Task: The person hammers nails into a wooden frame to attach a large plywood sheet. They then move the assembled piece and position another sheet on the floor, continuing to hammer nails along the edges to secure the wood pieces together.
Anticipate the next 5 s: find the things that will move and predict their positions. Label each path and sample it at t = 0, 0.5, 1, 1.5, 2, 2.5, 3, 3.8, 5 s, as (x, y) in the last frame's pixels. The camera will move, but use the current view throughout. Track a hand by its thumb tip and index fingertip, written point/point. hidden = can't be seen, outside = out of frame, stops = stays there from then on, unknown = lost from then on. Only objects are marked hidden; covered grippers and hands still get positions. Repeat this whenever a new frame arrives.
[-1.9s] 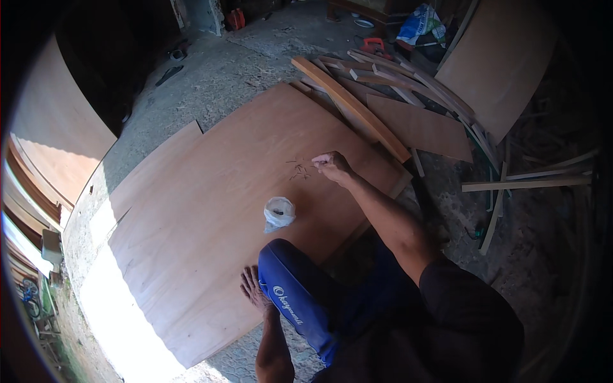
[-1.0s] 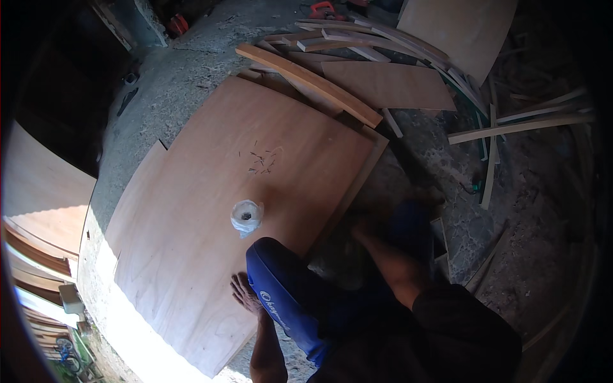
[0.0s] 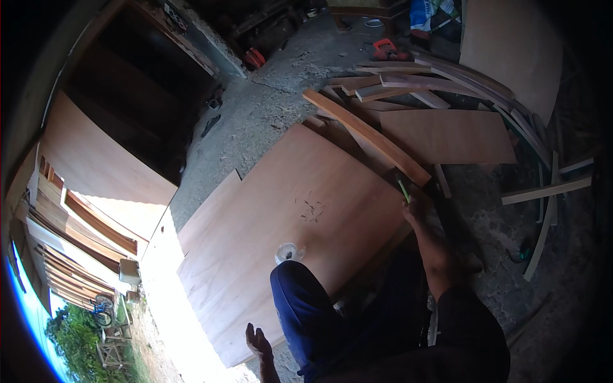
hammer with green handle: (405, 192) (410, 194) (418, 205) (414, 210) (394, 196) (362, 163) (356, 159) (355, 160) (365, 175)
left hand: (260, 329)/(252, 323) (278, 266)/(274, 259) (309, 202)/(307, 203) (318, 196)/(318, 191) (349, 170)/(344, 165) (352, 167)/(347, 164) (353, 168)/(347, 164) (352, 166)/(345, 159) (303, 219)/(302, 218)
right hand: (402, 200)/(404, 196) (406, 202)/(413, 200) (412, 211)/(420, 210) (410, 217)/(417, 217) (390, 203)/(393, 200) (371, 180)/(369, 164) (368, 178)/(363, 162) (365, 177)/(359, 159) (371, 190)/(367, 174)

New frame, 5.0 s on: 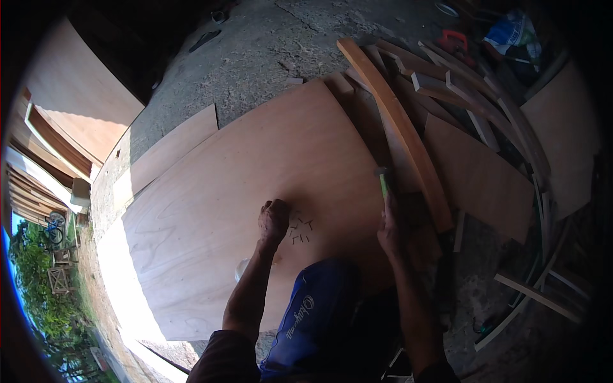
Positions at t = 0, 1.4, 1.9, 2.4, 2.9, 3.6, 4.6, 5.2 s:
hammer with green handle: (385, 190) (390, 190) (391, 191) (381, 172) (368, 140) (364, 139) (365, 140) (365, 152)
left hand: (283, 208)/(283, 206) (286, 202)/(286, 197) (331, 151)/(330, 147) (352, 141)/(348, 135) (354, 141)/(352, 136) (351, 139)/(347, 128) (353, 137)/(350, 128) (269, 204)/(268, 202)
right hand: (384, 212)/(389, 191) (386, 211)/(396, 192) (388, 212)/(398, 194) (381, 199)/(386, 178) (372, 174)/(377, 151) (370, 176)/(373, 150) (374, 178)/(375, 152) (367, 187)/(369, 157)

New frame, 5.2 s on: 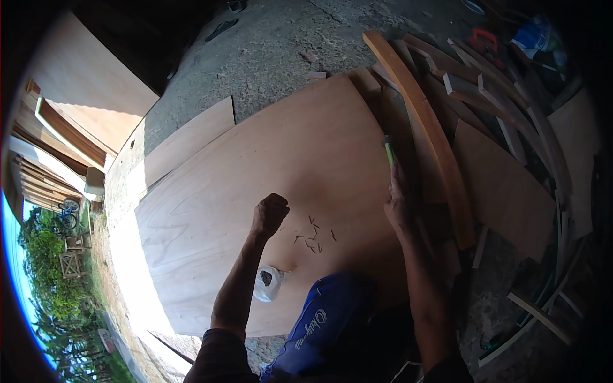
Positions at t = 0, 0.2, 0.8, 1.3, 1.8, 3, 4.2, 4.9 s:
hammer with green handle: (391, 157) (391, 157) (395, 158) (396, 158) (396, 160) (375, 106) (372, 104) (407, 209)
left hand: (287, 207)/(286, 205) (304, 223)/(299, 219) (310, 183)/(309, 183) (307, 191)/(307, 188) (327, 147)/(326, 142) (364, 112)/(360, 110) (359, 108)/(352, 102) (314, 196)/(314, 191)
right hand: (391, 194)/(395, 163) (392, 192)/(397, 162) (393, 186)/(402, 163) (397, 187)/(402, 163) (394, 187)/(402, 165) (383, 145)/(385, 121) (385, 142)/(383, 118) (406, 238)/(412, 215)

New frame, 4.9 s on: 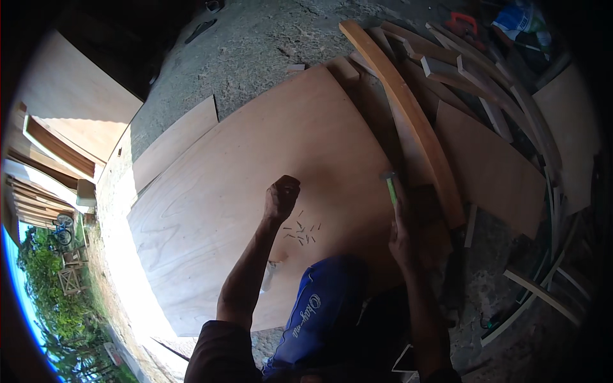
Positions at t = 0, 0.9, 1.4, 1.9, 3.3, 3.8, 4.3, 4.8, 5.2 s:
hammer with green handle: (392, 191) (421, 208) (419, 214) (397, 233) (397, 233) (397, 233) (416, 262) (422, 214) (421, 212)
pale narrow plywood offcut: (409, 141) (409, 141) (409, 141) (405, 138) (416, 122) stops
left hand: (299, 186)/(299, 181) (377, 186)/(378, 179) (347, 179)/(341, 165) (349, 181)/(344, 160) (388, 211)/(389, 203) (383, 206)/(386, 197) (384, 188)/(384, 180) (394, 191)/(391, 183) (400, 194)/(394, 182)
right hand: (394, 221)/(397, 197) (403, 226)/(419, 212) (403, 236)/(415, 220) (411, 176)/(409, 170) (394, 208)/(395, 205) (391, 225)/(398, 217) (401, 266)/(408, 260) (409, 233)/(417, 214) (410, 233)/(417, 213)

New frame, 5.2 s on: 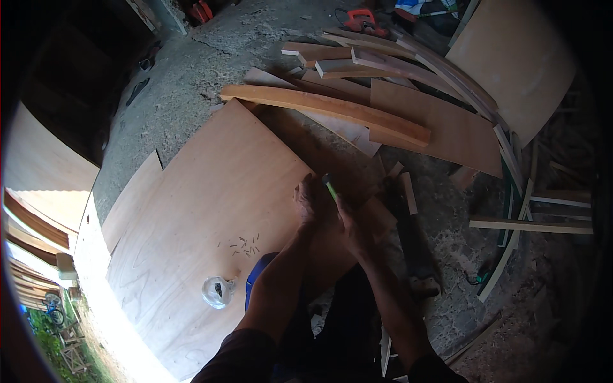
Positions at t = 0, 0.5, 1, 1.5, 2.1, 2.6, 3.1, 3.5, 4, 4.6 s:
hammer with green handle: (332, 191) (339, 193) (328, 195) (341, 216) (341, 214) (363, 236) (385, 243) (379, 238) (361, 223) (363, 221)
left hand: (324, 187)/(315, 179) (324, 187)/(317, 178) (315, 189)/(313, 180) (234, 221)/(230, 217) (241, 216)/(237, 217) (319, 214)/(319, 211) (337, 206)/(333, 200) (341, 208)/(338, 203) (343, 210)/(341, 205) (344, 212)/(336, 197)
right hand: (341, 217)/(340, 195) (340, 217)/(343, 193) (346, 227)/(338, 202) (349, 234)/(347, 212) (347, 235)/(347, 215) (366, 255)/(370, 233) (374, 257)/(385, 237) (371, 256)/(381, 234) (359, 245)/(365, 223) (362, 246)/(367, 223)

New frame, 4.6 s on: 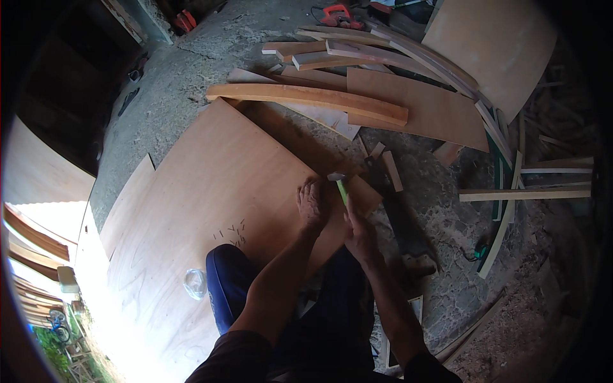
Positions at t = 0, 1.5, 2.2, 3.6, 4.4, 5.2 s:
hammer with green handle: (343, 193) (340, 200) (344, 200) (255, 190) (240, 174) (209, 164)
left hand: (329, 194)/(320, 181) (242, 220)/(243, 220) (255, 212)/(253, 208) (200, 203)/(195, 200) (179, 182)/(177, 181) (185, 192)/(189, 188)
right hand: (349, 223)/(350, 199) (344, 225)/(344, 203) (348, 225)/(348, 203) (264, 203)/(263, 190) (240, 188)/(248, 183) (231, 181)/(216, 161)

